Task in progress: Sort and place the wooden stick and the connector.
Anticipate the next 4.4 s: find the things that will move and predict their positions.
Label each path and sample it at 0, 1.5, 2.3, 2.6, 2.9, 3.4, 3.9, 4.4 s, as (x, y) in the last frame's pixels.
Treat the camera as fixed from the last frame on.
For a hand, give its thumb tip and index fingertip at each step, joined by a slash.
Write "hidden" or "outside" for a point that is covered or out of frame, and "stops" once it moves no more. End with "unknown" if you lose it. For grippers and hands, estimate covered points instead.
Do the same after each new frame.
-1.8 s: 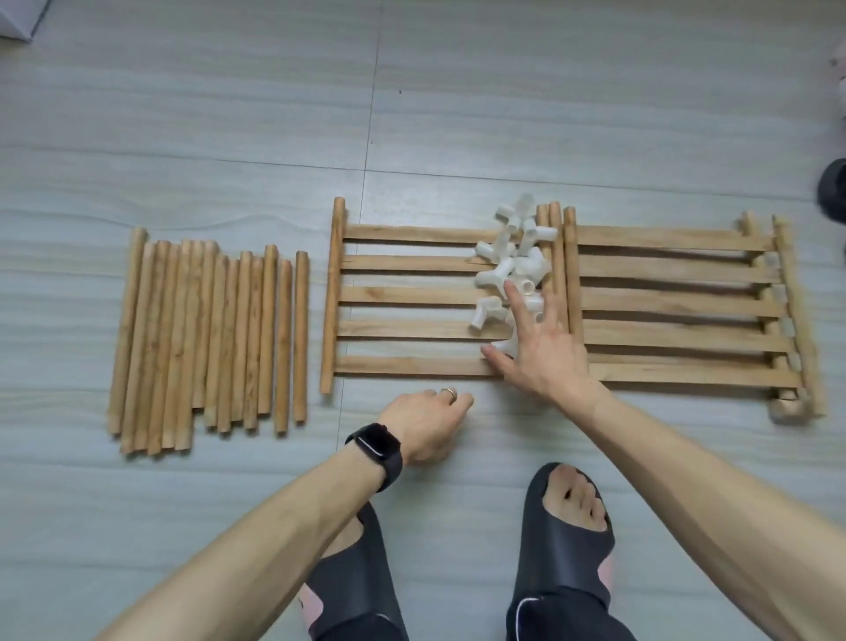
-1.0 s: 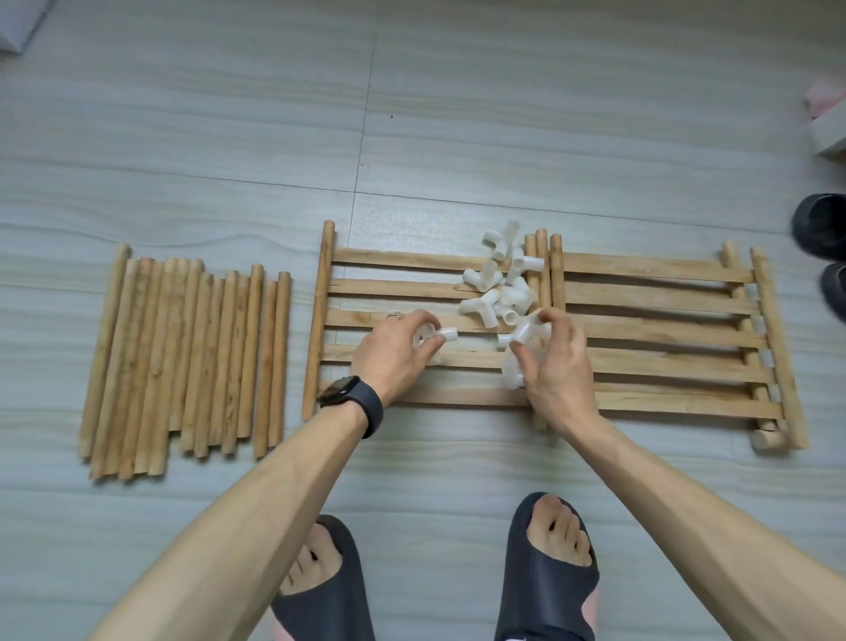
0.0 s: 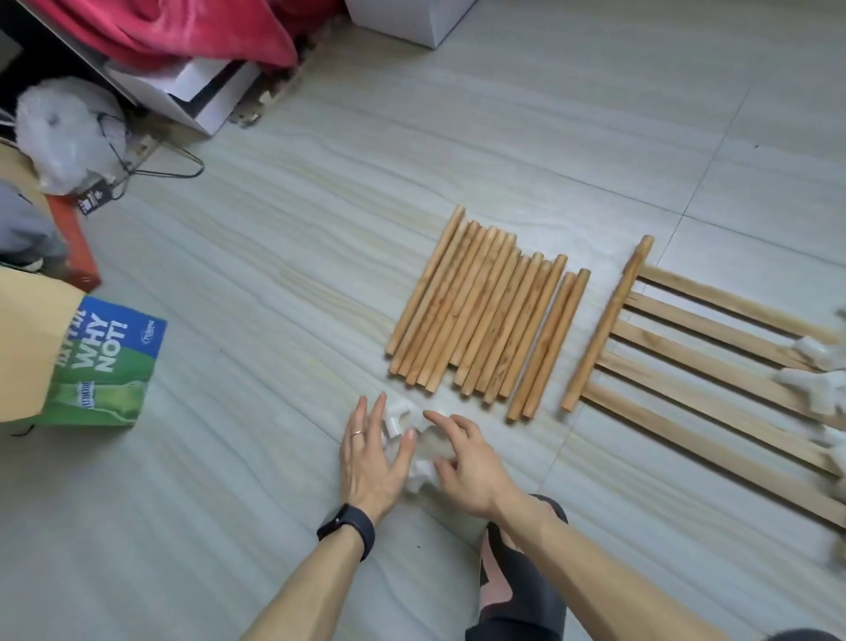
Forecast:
handful of white plastic connectors: (423, 473) hidden hidden (420, 500) (420, 500) hidden hidden hidden
handful of white plastic connectors: hidden (838, 386) (711, 346) (484, 393) (366, 457) (406, 446) (412, 435) hidden
handful of white plastic connectors: hidden outside outside (629, 406) (512, 438) (451, 463) (447, 464) hidden
left hand: (411, 430)/(383, 396) (807, 405)/outside (699, 360)/(721, 326) (491, 406)/(488, 379) (377, 469)/(366, 442) (409, 459)/(402, 417) (406, 444)/(403, 401) (697, 348)/(714, 300)
right hand: (438, 457)/(426, 414) (823, 429)/outside outside (617, 455)/(620, 419) (484, 451)/(490, 432) (454, 462)/(448, 438) (519, 439)/(494, 435) (843, 382)/(840, 371)

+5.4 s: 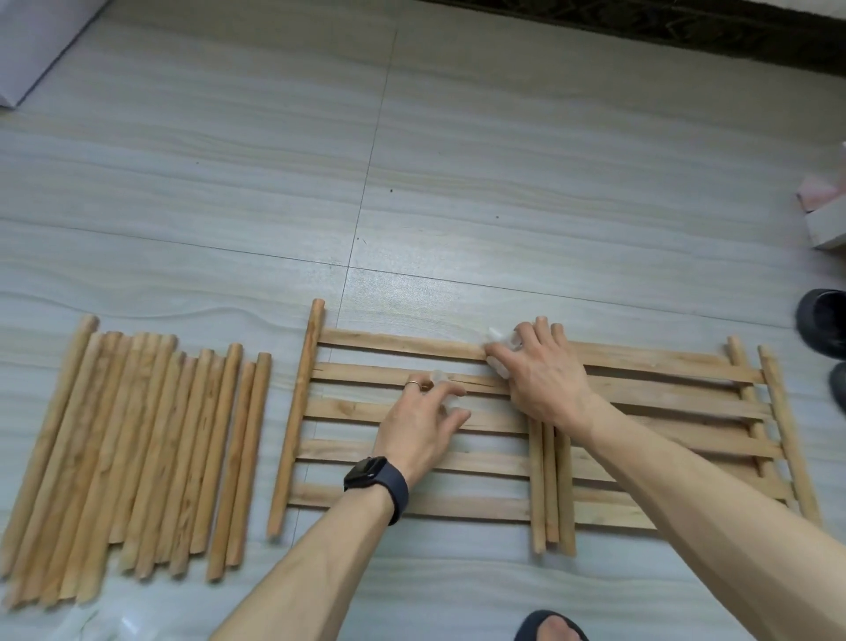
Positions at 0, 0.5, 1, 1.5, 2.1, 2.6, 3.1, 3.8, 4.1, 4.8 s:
slatted wooden panel: (416, 420) (416, 420) (416, 420) (416, 420) (416, 420) (418, 422) (420, 451) (428, 452) (430, 450) (428, 470)
slatted wooden panel: (674, 436) (674, 436) (674, 436) (674, 436) (674, 436) (679, 452) (728, 494) (646, 487) stops
white plastic connector: (440, 386) (90, 544) outside hidden hidden hidden hidden hidden hidden hidden
pair of white plastic connectors: (505, 344) (345, 501) outside hidden hidden hidden hidden hidden hidden hidden
left hand: (466, 410)/(463, 393) (134, 547)/(124, 526) outside outside/(39, 627) (152, 546)/(134, 493) (376, 489)/(374, 430) (378, 534)/(376, 469) (378, 540)/(377, 475) (287, 517)/(285, 472) (137, 538)/(138, 539)
right hand: (516, 367)/(492, 345) (354, 512)/(319, 491) outside/(164, 621) outside/(157, 621) (253, 567)/(244, 542) (529, 462)/(551, 419) (581, 492)/(590, 448) (470, 500)/(479, 438) (440, 500)/(456, 440) (316, 577)/(327, 513)

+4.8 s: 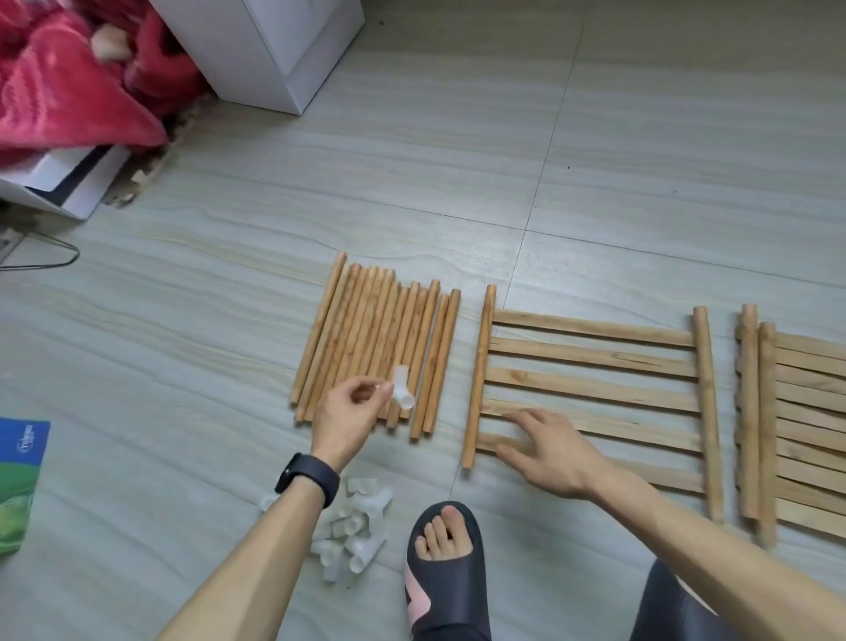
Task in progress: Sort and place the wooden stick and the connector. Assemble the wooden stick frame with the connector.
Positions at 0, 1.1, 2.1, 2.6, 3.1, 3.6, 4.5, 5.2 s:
slatted wooden panel: (592, 390) (583, 381) (591, 389) (591, 389) (589, 406) (583, 399) (583, 399) (573, 395)
white plastic connector: (400, 389) (552, 305) (485, 273) (502, 281) stops
white plastic connector: hidden hidden hidden hidden (326, 462) (453, 404) (665, 364) (709, 288)
left hand: (390, 382)/(386, 386) (527, 297)/(524, 290) (515, 355)/(492, 320) (465, 360)/(458, 338) (324, 465)/(321, 446) (452, 402)/(450, 380) (635, 342)/(634, 333) (603, 458)/(598, 366)
right hand: (497, 444)/(501, 410) (544, 317)/(544, 304) (495, 282)/(488, 276) (512, 349)/(521, 324) (476, 450)/(480, 399) (470, 381)/(475, 384) (641, 379)/(647, 368) (688, 301)/(707, 293)

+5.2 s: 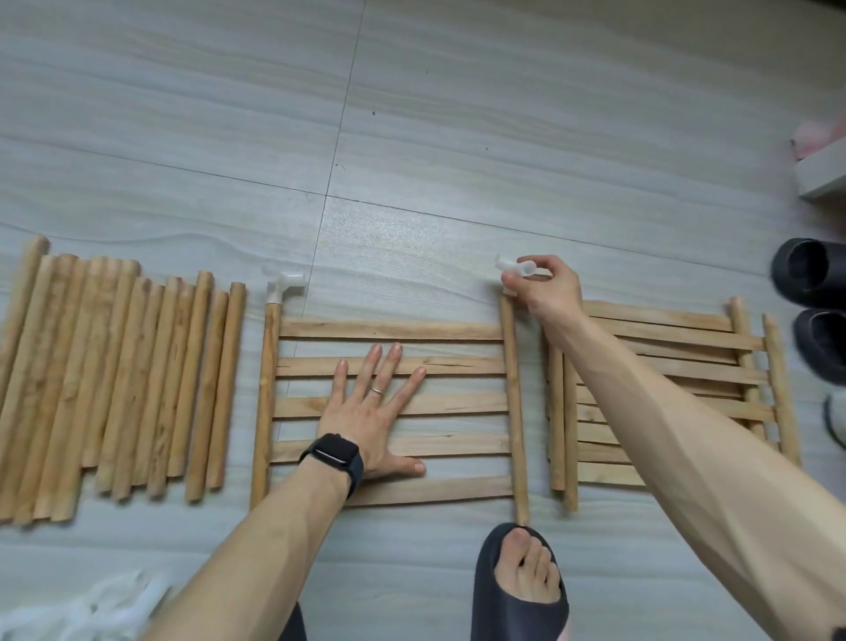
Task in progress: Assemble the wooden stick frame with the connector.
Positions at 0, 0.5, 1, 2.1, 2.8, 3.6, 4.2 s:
slatted wooden panel: (390, 404) (390, 405) (392, 404) (426, 367) (409, 388) (409, 388) (418, 368)
white plastic connector: (516, 270) (505, 274) (503, 284) (474, 332) stops
white plastic connector: hidden hidden hidden outside (250, 463) (346, 497) (326, 501)
left hand: (429, 464)/(417, 362) (429, 464)/(417, 363) (429, 465)/(419, 361) (6, 621)/outside (224, 455)/(235, 470) (329, 477)/(323, 502) (301, 444)/(288, 410)
right hand: (501, 278)/(518, 267) (494, 288)/(507, 280) (499, 292)/(506, 285) (381, 481)/(378, 409) (280, 529)/(298, 476) (324, 538)/(339, 508) (300, 525)/(325, 498)

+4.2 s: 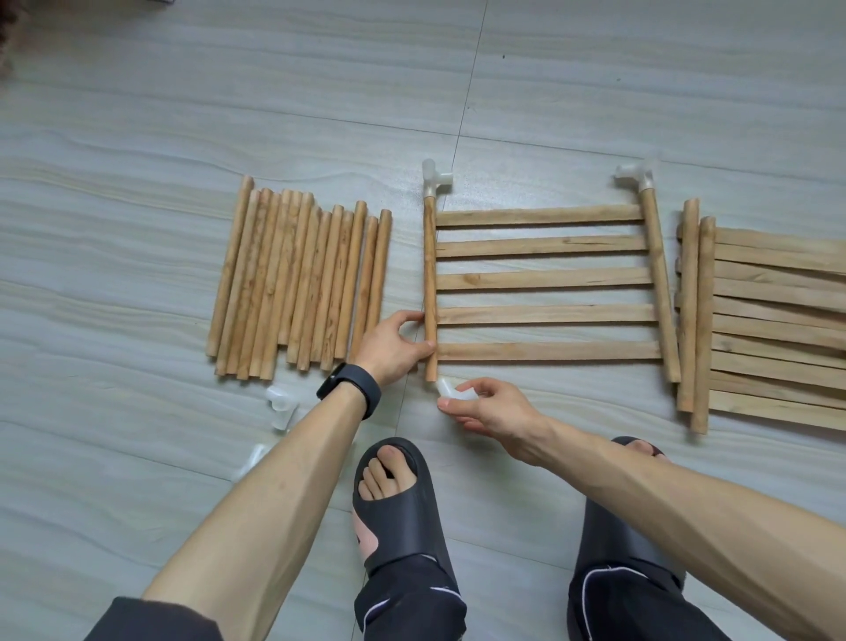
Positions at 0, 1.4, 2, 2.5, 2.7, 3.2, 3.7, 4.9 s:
slatted wooden panel: (545, 279) (551, 300) (512, 268) (508, 263) (508, 263) (508, 263) (504, 264) (502, 267)
white plastic connector: (455, 393) (418, 390) (407, 383) stops
white plastic connector: hidden hidden (306, 375) (568, 318) (601, 339) (629, 342) (641, 382) (631, 377)
left hand: (436, 343)/(424, 317) (392, 328)/(393, 328) (301, 346)/(301, 355) (544, 302)/(540, 332) (575, 330)/(572, 358) (596, 355)/(594, 382) (497, 345)/(525, 311) (485, 337)/(528, 313)
right hand: (437, 403)/(454, 391) (421, 372)/(442, 356) (484, 348)/(454, 315) (552, 339)/(559, 319) (590, 346)/(584, 341) (602, 360)/(600, 368) (640, 377)/(657, 407) (631, 357)/(636, 375)

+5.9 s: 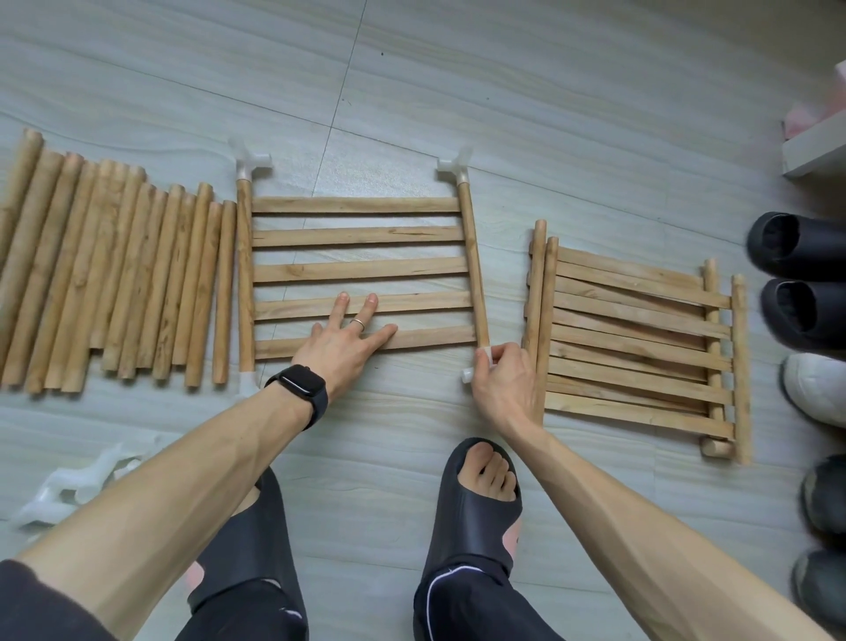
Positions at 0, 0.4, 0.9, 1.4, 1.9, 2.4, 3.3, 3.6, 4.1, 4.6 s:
slatted wooden panel: (360, 270) (373, 278) (383, 289) (379, 287) (364, 298) (373, 296) (377, 238) (381, 244) (376, 244) (371, 246)
wooden stick: (11, 211) (11, 211) (11, 211) outside (80, 120) (400, 175) (389, 319) (396, 375) (389, 369) (364, 370)
white plastic connector: (249, 385) (249, 385) (249, 385) (249, 385) (249, 385) (249, 385) (249, 385) (241, 336) (238, 336) (234, 345)
white plastic connector: (476, 369) (485, 379) hidden hidden hidden (402, 339) stops
left hand: (347, 341)/(394, 319) (351, 351)/(401, 330) (263, 274)/(267, 247) outside (56, 215)/(48, 198) (277, 205)/(256, 181) (261, 268)/(250, 249) (253, 333)/(248, 320) (249, 332)/(248, 323) (250, 320)/(243, 318)
right hand: (484, 349)/(491, 357) (487, 368)/(499, 371) (373, 329)/(378, 291) (279, 324)/(289, 273) (248, 270)/(299, 249) (422, 183)/(411, 190) (425, 317)/(408, 324) (425, 375)/(409, 377) (426, 363)/(408, 368) (400, 365)/(384, 376)

